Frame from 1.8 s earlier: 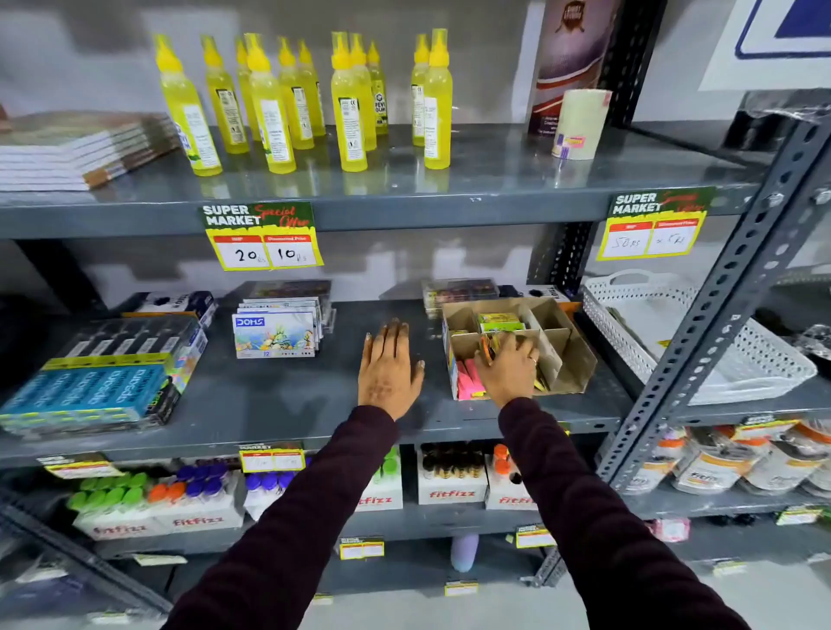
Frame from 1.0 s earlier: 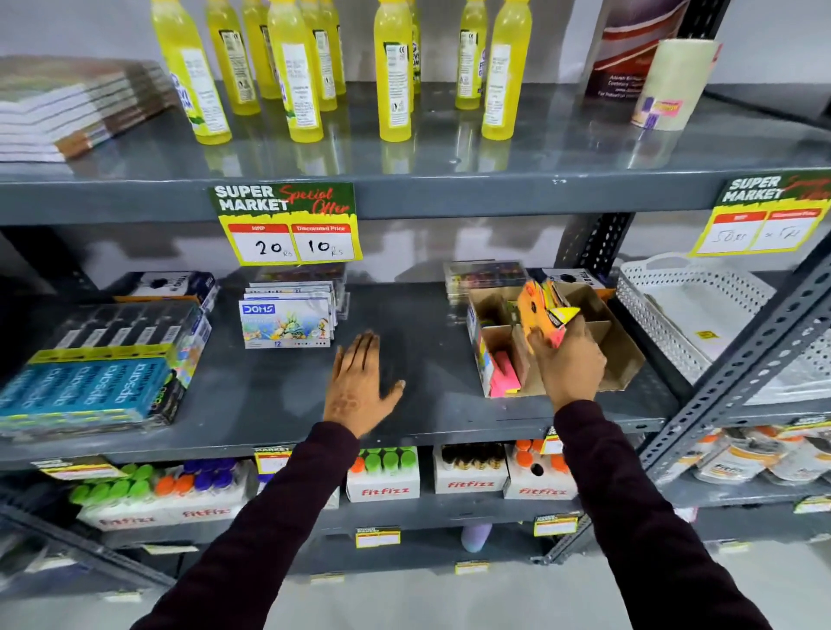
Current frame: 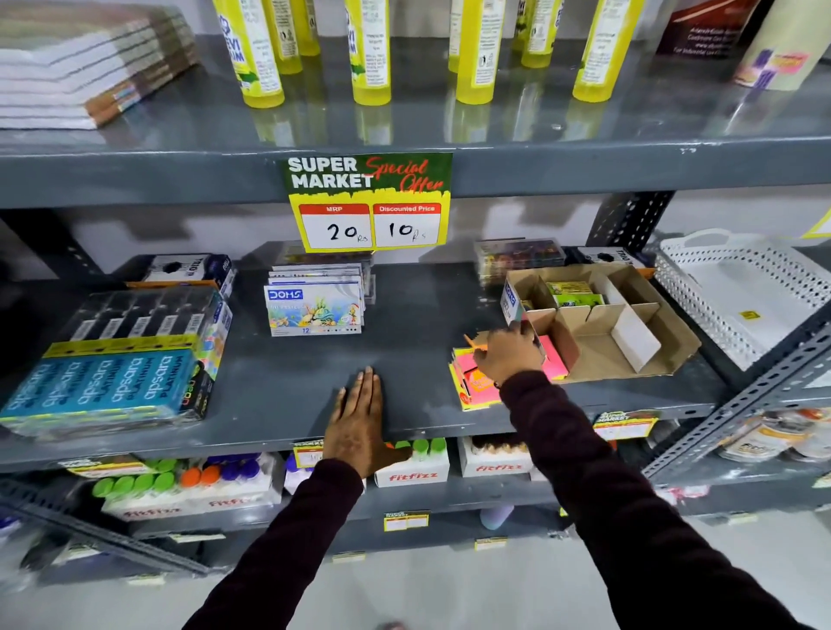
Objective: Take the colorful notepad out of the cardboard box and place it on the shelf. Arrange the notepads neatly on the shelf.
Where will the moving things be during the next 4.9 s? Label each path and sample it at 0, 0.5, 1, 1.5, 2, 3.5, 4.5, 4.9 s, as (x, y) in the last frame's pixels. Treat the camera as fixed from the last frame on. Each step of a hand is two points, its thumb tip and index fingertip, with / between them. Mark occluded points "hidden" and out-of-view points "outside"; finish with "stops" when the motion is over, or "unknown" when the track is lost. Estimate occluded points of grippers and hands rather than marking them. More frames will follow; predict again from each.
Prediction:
orange notepad: (480, 344) (471, 335) (450, 329) (411, 335) (433, 330) (433, 330) (433, 330) hidden
pink notepad: (478, 375) (478, 375) (478, 375) (478, 375) (475, 369) (414, 382) stops
orange notepad: hidden hidden hidden hidden hidden (470, 371) (451, 334) (418, 328)
right hand: (478, 348)/(495, 342) (460, 338)/(490, 321) (438, 342)/(468, 308) (394, 340)/(426, 315) (454, 373)/(488, 358) (467, 334)/(481, 311) (434, 352)/(467, 326) (400, 337)/(431, 312)

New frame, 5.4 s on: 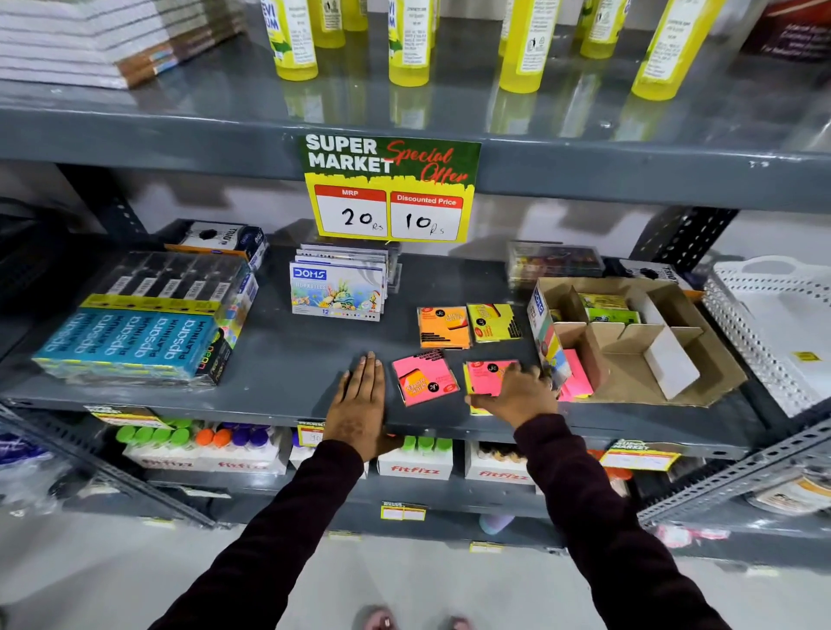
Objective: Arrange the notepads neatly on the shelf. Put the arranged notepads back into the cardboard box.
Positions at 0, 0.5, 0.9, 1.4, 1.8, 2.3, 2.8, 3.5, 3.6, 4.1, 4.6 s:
pink notepad: (490, 378) (438, 359) (421, 375) (424, 375) (424, 375) (424, 375) (424, 375) (424, 375) (424, 375) (423, 369) (627, 335)
yellow notepad: (479, 409) (479, 409) (479, 409) (501, 361) (489, 318) (501, 313) (640, 353) (623, 389) (630, 396) stops
right hand: (469, 397)/(517, 372) (420, 377)/(460, 350) (431, 379)/(473, 361) (474, 376)/(519, 355) (471, 335)/(503, 309) (484, 333)/(528, 304) (606, 361)/(642, 352) (610, 355)/(624, 344) (562, 336)/(578, 330) (404, 399)/(448, 359) (588, 357)/(661, 343)

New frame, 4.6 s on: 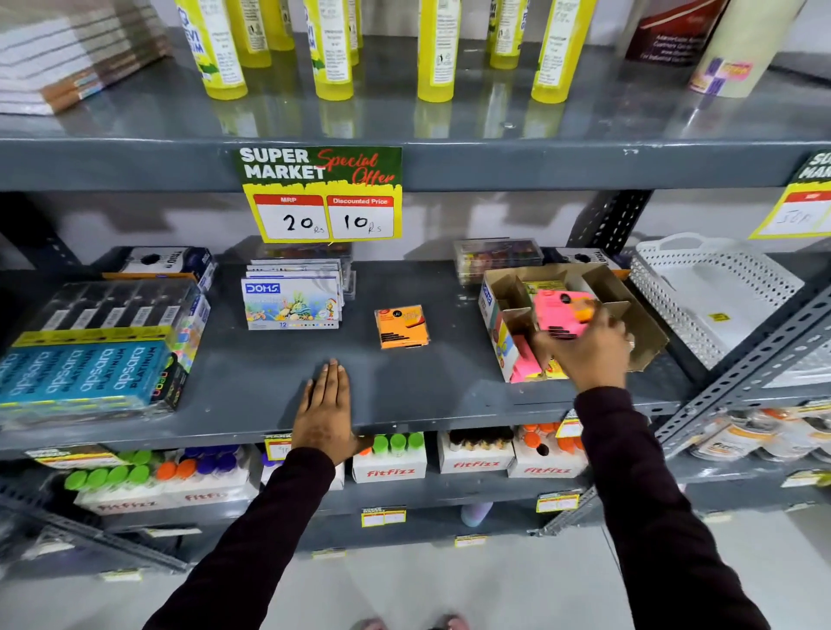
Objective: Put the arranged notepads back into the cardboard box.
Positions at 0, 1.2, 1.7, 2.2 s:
orange notepad: (401, 326) (398, 321) (498, 304) (560, 330)
pink notepad: (565, 313) (566, 351) (566, 351) hidden
right hand: (533, 337)/(594, 317) (373, 343)/(419, 320) (480, 325)/(539, 315) (557, 339)/(572, 333)

